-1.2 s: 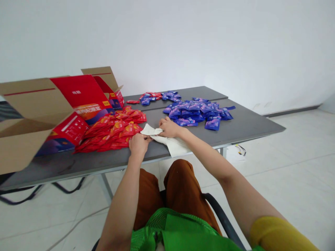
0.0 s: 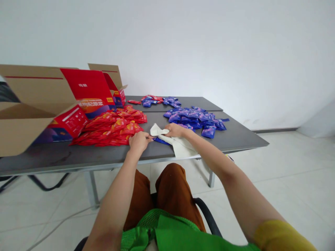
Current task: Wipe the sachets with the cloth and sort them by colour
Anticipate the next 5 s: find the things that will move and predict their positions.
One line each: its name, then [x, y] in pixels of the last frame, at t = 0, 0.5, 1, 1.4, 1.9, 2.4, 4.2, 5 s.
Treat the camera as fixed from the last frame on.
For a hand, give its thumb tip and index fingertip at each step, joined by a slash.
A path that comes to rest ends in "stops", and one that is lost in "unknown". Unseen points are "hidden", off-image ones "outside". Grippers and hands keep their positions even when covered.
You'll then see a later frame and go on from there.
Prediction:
off-white cloth: [173, 142] [175, 148] [170, 143] [182, 144] [165, 141] [162, 144] [164, 132] [164, 147]
blue sachet: [161, 141] [156, 138] [161, 143] [162, 139] [143, 101] [190, 108] hidden hidden
left hand: [153, 139]/[152, 138] [154, 138]/[153, 137] [152, 139]/[150, 137] [149, 136]/[151, 136] [136, 110]/[132, 110] [185, 109]/[185, 110] unknown
right hand: [165, 135]/[166, 136] [172, 144]/[173, 145] [162, 139]/[165, 139] [178, 141]/[179, 141] [157, 133]/[157, 130] [155, 129]/[154, 123] [161, 119]/[159, 114] [153, 136]/[152, 135]

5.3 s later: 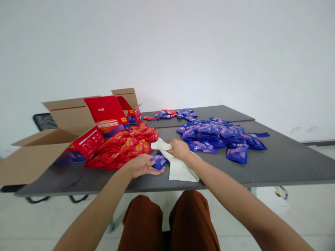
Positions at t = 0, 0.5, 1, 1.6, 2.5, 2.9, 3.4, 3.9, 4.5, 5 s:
off-white cloth: [176, 163] [176, 163] [179, 165] [179, 162] [181, 156] [175, 165] [177, 161] [181, 161] [177, 163] [174, 170]
blue sachet: [159, 162] [158, 160] [160, 162] [165, 160] [163, 154] [154, 162] [158, 159] [160, 160] [157, 164] [158, 163]
left hand: [160, 162]/[163, 161] [159, 162]/[164, 159] [159, 160]/[166, 158] [163, 161]/[168, 158] [163, 158]/[162, 159] [159, 171]/[162, 175] [161, 168]/[162, 172] [155, 171]/[157, 169] [156, 170]/[158, 171] [155, 168]/[159, 170]
right hand: [166, 149]/[167, 148] [164, 152]/[166, 151] [165, 154]/[169, 155] [166, 148]/[170, 148] [174, 141]/[175, 142] [163, 155]/[164, 154] [166, 157]/[167, 154] [171, 151]/[171, 146] [169, 158]/[171, 157] [163, 162]/[162, 161]

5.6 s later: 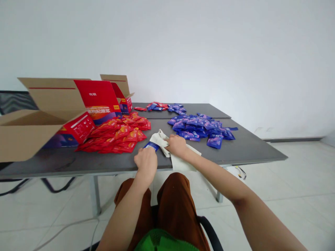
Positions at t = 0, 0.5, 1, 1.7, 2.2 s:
off-white cloth: [174, 153] [166, 151] [164, 147] [167, 143] [172, 147]
blue sachet: [152, 146] [152, 138] [151, 145] [152, 140] [155, 140]
left hand: [148, 152]/[149, 155] [154, 151]/[155, 152] [154, 151]/[153, 154] [141, 153]/[153, 144] [153, 142]/[152, 138]
right hand: [164, 146]/[166, 143] [155, 148]/[154, 148] [154, 139]/[157, 137] [160, 136]/[163, 135] [164, 140]/[166, 138]

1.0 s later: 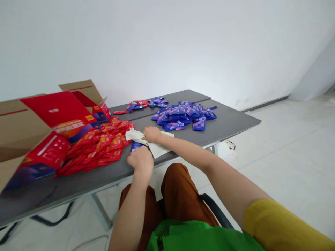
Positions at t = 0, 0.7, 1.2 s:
off-white cloth: [153, 143] [156, 138] [161, 141]
blue sachet: [137, 146] [137, 140] [141, 139]
left hand: [141, 151]/[142, 154] [130, 156]/[141, 144] [140, 142]/[137, 138]
right hand: [140, 139]/[143, 136] [145, 134]/[149, 132] [150, 137]/[153, 134]

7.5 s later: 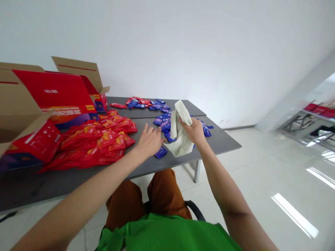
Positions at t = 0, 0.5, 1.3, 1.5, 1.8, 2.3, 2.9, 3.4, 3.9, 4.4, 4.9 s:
off-white cloth: [180, 132] [157, 152] [155, 147] [157, 147] [161, 149] [161, 151] [162, 147] [175, 147] [154, 154] [156, 150] [158, 157]
blue sachet: [160, 152] [150, 141] [159, 155] [160, 154] [151, 140] [152, 140] [153, 149] [155, 143] [151, 139] [145, 154] [144, 154]
left hand: [164, 141]/[161, 130] [165, 164]/[162, 162] [159, 162]/[156, 155] [159, 160]/[157, 158] [160, 161]/[159, 163] [158, 163]/[159, 157] [162, 169]/[159, 162] [167, 153]/[156, 142] [147, 145]/[146, 142] [145, 147]/[145, 145] [145, 148]/[146, 146]
right hand: [180, 120]/[179, 124] [153, 153]/[148, 147] [152, 147]/[146, 141] [155, 148]/[149, 143] [158, 150]/[155, 147] [159, 152]/[157, 147] [160, 150]/[159, 143] [174, 136]/[169, 134] [154, 149]/[145, 143] [150, 149]/[144, 145] [148, 147]/[149, 146]

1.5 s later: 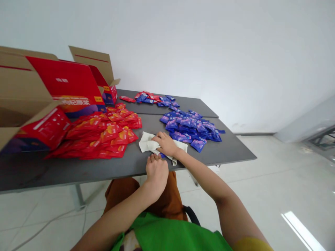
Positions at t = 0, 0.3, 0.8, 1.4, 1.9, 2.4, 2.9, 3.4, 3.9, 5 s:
off-white cloth: [160, 146] [164, 149] [164, 151] [165, 147] [179, 150] [156, 154] [159, 150] [160, 157] [161, 154] [180, 149]
blue sachet: [162, 155] [154, 138] [155, 139] [155, 149] [158, 142] [154, 137] [146, 152] [145, 152] [148, 151] [152, 144]
left hand: [160, 161]/[159, 159] [161, 163]/[160, 163] [159, 165]/[160, 157] [162, 172]/[160, 163] [169, 155]/[159, 141] [150, 143]/[149, 140] [147, 146]/[148, 143] [147, 146]/[148, 144] [146, 147]/[148, 144] [149, 150]/[150, 141]
right hand: [157, 147]/[153, 142] [161, 150]/[158, 146] [161, 152]/[160, 146] [163, 150]/[163, 142] [179, 137]/[175, 134] [156, 149]/[148, 141] [152, 147]/[146, 143] [150, 145]/[152, 144] [152, 142]/[155, 142] [179, 139]/[178, 141]

